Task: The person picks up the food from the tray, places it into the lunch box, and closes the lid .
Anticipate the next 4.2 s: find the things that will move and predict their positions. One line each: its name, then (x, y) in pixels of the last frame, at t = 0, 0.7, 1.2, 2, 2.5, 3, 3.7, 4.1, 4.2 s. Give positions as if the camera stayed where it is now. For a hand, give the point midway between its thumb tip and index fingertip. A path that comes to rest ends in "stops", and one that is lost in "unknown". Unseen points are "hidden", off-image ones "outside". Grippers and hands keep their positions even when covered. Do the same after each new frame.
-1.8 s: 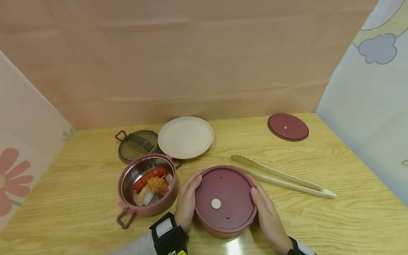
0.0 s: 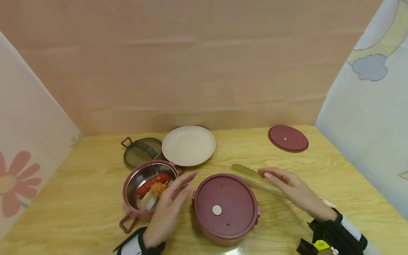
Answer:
small round maroon lid: (288, 139) (288, 139) (288, 139) (284, 131) (284, 131) (286, 130) (278, 126) (284, 121) (285, 117)
left hand: (194, 179) (127, 171) (130, 174) (131, 174) (131, 175) (131, 175) (130, 175) (132, 174) (133, 174)
right hand: (267, 174) (284, 146) (283, 144) (284, 141) (283, 143) (288, 139) (296, 131) (303, 124) (305, 119)

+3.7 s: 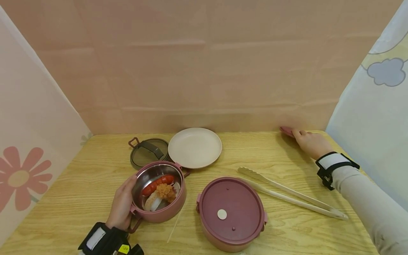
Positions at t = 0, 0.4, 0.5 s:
small round maroon lid: (288, 131) (295, 126) (296, 122)
right hand: (305, 136) (313, 128) (316, 124)

